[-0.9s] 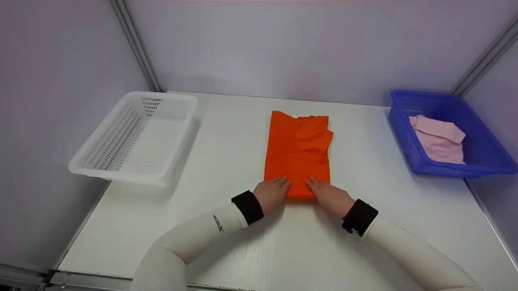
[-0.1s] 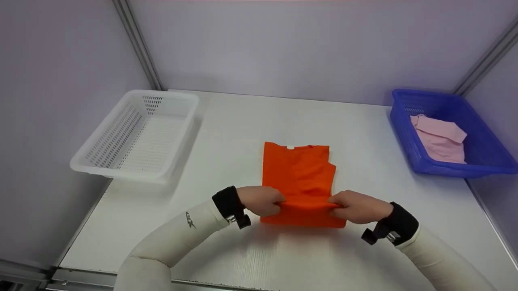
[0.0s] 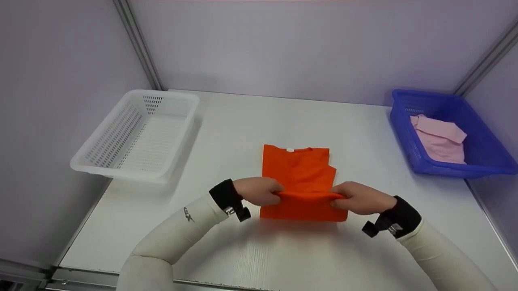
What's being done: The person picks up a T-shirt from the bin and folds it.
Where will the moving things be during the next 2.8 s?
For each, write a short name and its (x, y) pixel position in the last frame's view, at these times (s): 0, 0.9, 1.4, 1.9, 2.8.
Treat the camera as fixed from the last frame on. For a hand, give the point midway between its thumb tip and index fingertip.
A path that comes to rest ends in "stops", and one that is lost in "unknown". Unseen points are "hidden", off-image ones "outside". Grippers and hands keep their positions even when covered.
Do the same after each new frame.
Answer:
orange T-shirt: (299, 184) (297, 170) (297, 172) (297, 173) hidden
left hand: (272, 198) (272, 147) (268, 151) (264, 147) unknown
right hand: (332, 205) (317, 150) (319, 154) (328, 150) unknown

